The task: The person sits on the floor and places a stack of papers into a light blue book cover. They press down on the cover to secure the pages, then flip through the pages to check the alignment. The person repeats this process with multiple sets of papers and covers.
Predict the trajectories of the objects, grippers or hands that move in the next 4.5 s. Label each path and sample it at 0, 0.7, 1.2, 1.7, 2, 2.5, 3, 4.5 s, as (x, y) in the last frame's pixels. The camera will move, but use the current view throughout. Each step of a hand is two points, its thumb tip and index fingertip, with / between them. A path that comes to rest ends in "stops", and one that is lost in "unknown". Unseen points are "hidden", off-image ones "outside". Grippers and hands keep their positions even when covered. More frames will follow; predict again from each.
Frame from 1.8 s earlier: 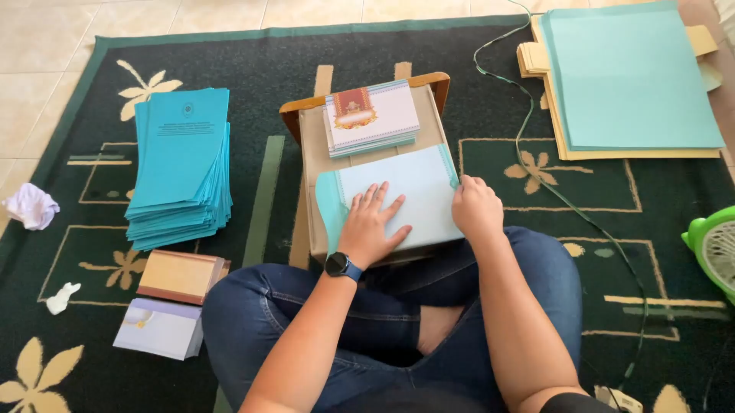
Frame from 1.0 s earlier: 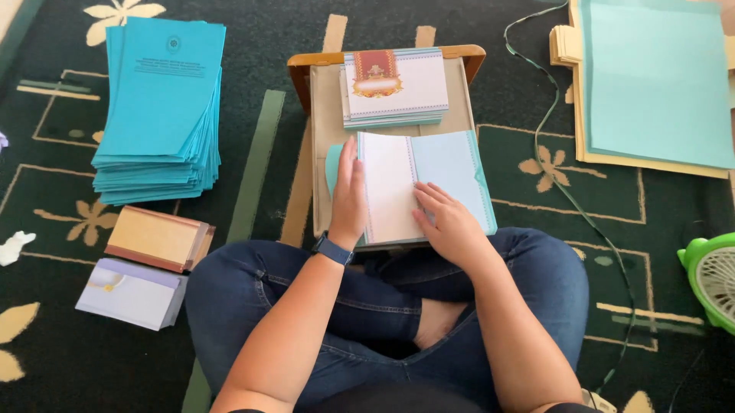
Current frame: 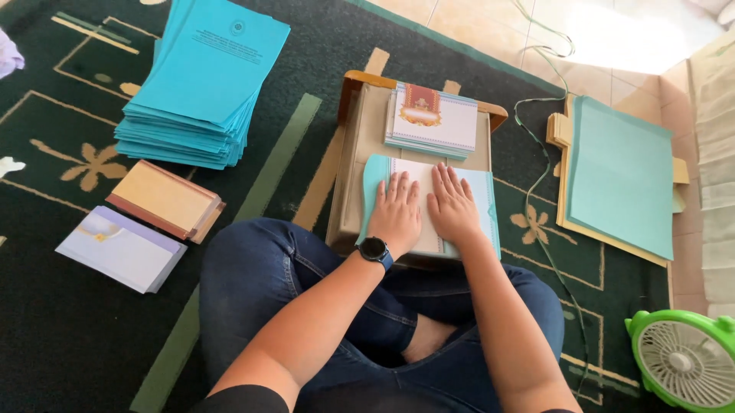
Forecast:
white and teal card with maroon crest: (411, 206) (414, 205) (411, 203) (408, 203) (409, 204) (413, 203) (438, 205) (405, 214)
left hand: (417, 208)/(416, 184) (413, 206)/(410, 180) (413, 206)/(412, 180) (417, 206)/(413, 180) (417, 205)/(414, 180) (416, 205)/(413, 179) (429, 191)/(429, 196) (415, 210)/(413, 182)
right hand: (428, 197)/(433, 170) (422, 202)/(432, 177) (428, 195)/(434, 172) (440, 226)/(451, 203) (439, 231)/(447, 236) (450, 225)/(450, 222) (466, 222)/(468, 214) (431, 208)/(417, 179)

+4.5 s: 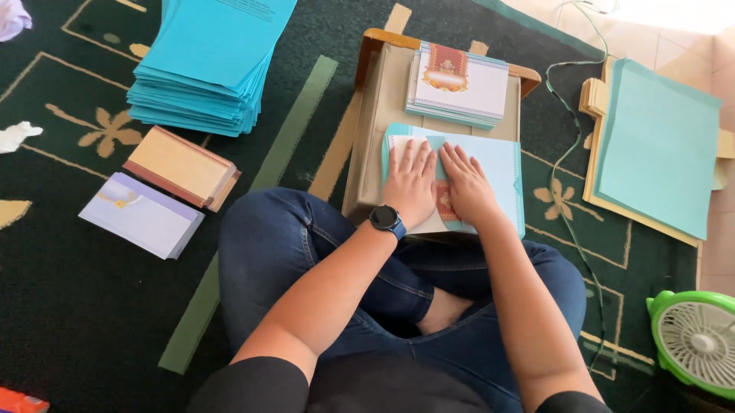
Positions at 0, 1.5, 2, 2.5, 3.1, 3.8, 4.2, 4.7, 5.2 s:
white and teal card with maroon crest: (425, 186) (430, 180) (424, 180) (422, 182) (421, 181) (500, 183) (478, 97) (460, 81) (460, 81)
white and teal card with maroon crest: hidden hidden hidden hidden hidden (438, 165) (438, 165) (438, 165) (460, 173)
left hand: (435, 182)/(434, 152) (434, 186)/(454, 190) (438, 174)/(449, 181) (428, 177)/(429, 147) (434, 231)/(428, 180) (465, 192)/(470, 180) (405, 145)/(384, 106) (459, 202)/(463, 176) (468, 216)/(468, 182)
right hand: (452, 180)/(439, 149) (490, 195)/(480, 189) (476, 197)/(454, 196) (451, 186)/(447, 175) (455, 215)/(446, 185) (505, 203)/(523, 181) (522, 124)/(525, 117) (510, 93)/(532, 83) (511, 198)/(521, 201)

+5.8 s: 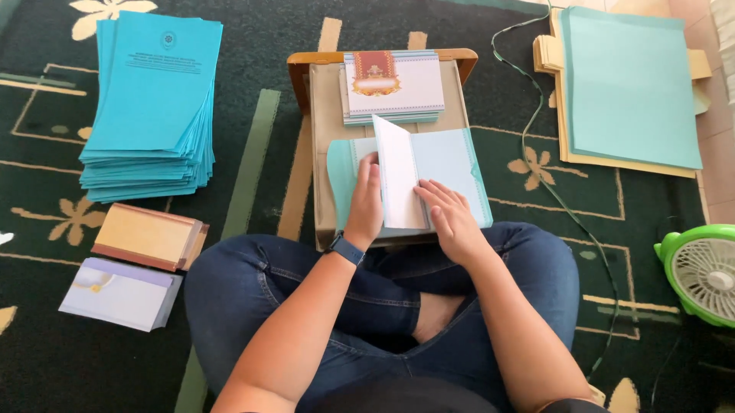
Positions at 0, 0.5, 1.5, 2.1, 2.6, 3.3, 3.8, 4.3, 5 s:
white and teal card with maroon crest: (397, 178) (374, 188) (352, 205) (351, 205) (395, 191) (415, 167) (381, 195) (368, 202) (367, 208)
left hand: (376, 164)/(385, 152) (402, 195)/(396, 171) (383, 190)/(374, 164) (376, 188)/(367, 162) (410, 234)/(431, 189) (357, 156)/(352, 155) (387, 181)/(387, 149) (394, 190)/(391, 165) (388, 191)/(390, 170)
right hand: (433, 209)/(415, 188) (430, 213)/(413, 193) (410, 210)/(412, 179) (399, 173)/(402, 143) (516, 162)/(494, 143) (437, 193)/(449, 160) (416, 195)/(403, 203) (404, 177)/(392, 151) (407, 187)/(392, 162)

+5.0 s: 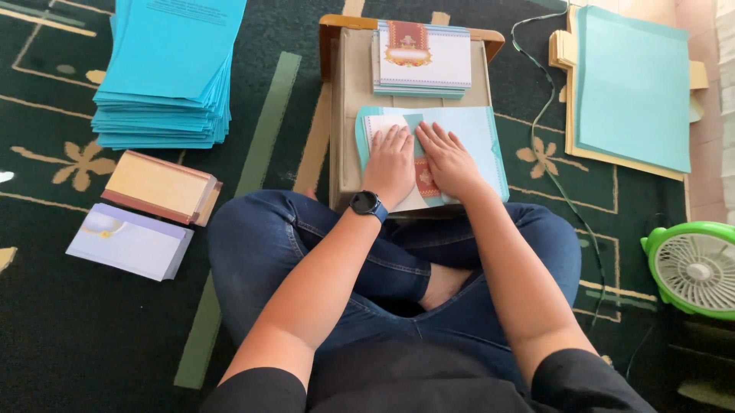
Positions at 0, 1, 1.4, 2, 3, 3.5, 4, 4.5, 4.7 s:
white and teal card with maroon crest: (404, 162) (405, 158) (398, 160) (401, 162) (457, 125) (423, 50) stops
white and teal card with maroon crest: hidden hidden hidden hidden (421, 172) (421, 172) (423, 139) (434, 131) (409, 141)
left hand: (409, 157)/(412, 137) (422, 157)/(433, 162) (410, 146)/(406, 124) (407, 155)/(401, 125) (400, 132)/(395, 117) (427, 171)/(439, 159) (441, 179)/(444, 156) (417, 121)/(423, 117) (410, 139)/(394, 96)
right hand: (428, 156)/(416, 130) (465, 149)/(445, 148) (428, 174)/(434, 144) (411, 162)/(411, 129) (492, 133)/(498, 115) (458, 47)/(460, 53) (485, 157)/(504, 154) (479, 157)/(442, 153) (438, 174)/(429, 173)

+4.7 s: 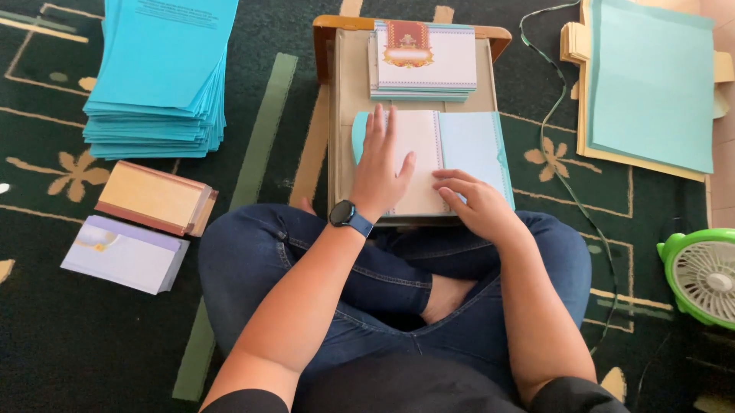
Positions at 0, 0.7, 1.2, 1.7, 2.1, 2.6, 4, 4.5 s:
white and teal card with maroon crest: (408, 163) (401, 170) (403, 171) (402, 171) (402, 175) (405, 168) (389, 169) (392, 172)
left hand: (412, 153)/(394, 107) (417, 168)/(412, 138) (409, 165)/(407, 137) (406, 162)/(406, 137) (404, 163)/(406, 136) (400, 165)/(406, 138) (419, 166)/(420, 132) (414, 170)/(411, 143)
right hand: (441, 190)/(432, 188) (437, 162)/(432, 136) (420, 152)/(427, 122) (417, 141)/(424, 110) (420, 180)/(435, 143) (464, 173)/(463, 152) (422, 201)/(417, 178) (415, 157)/(412, 127)

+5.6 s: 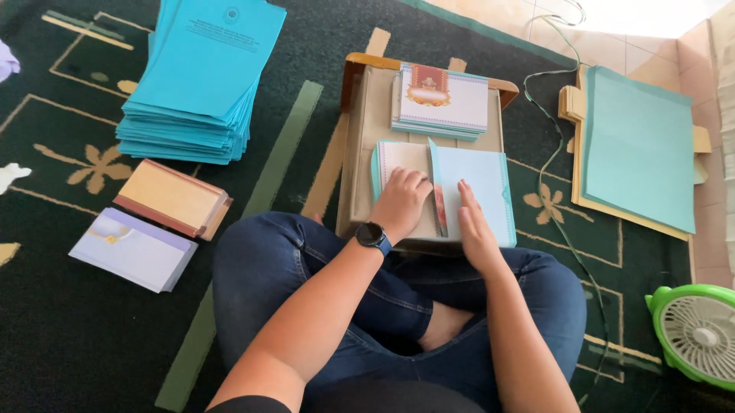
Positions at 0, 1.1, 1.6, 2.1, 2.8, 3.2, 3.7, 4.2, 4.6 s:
white and teal card with maroon crest: (411, 188) (410, 189) (408, 187) (405, 187) (410, 183) (465, 170) (445, 87) (444, 94) (444, 94)
white and teal card with maroon crest: hidden hidden hidden hidden hidden (418, 180) (418, 180) (436, 167) (479, 181)
left hand: (426, 190)/(429, 191) (431, 195)/(440, 169) (416, 186)/(413, 160) (429, 214)/(417, 180) (428, 229)/(423, 207) (422, 168)/(430, 173) (443, 203)/(449, 190) (458, 225)/(457, 195) (463, 210)/(455, 197)
right hand: (461, 209)/(459, 185) (443, 231)/(436, 206) (420, 175)/(422, 149) (428, 207)/(430, 177) (469, 208)/(459, 185) (490, 193)/(499, 177) (480, 99)/(490, 87) (503, 207)/(517, 206) (492, 210)/(497, 188)

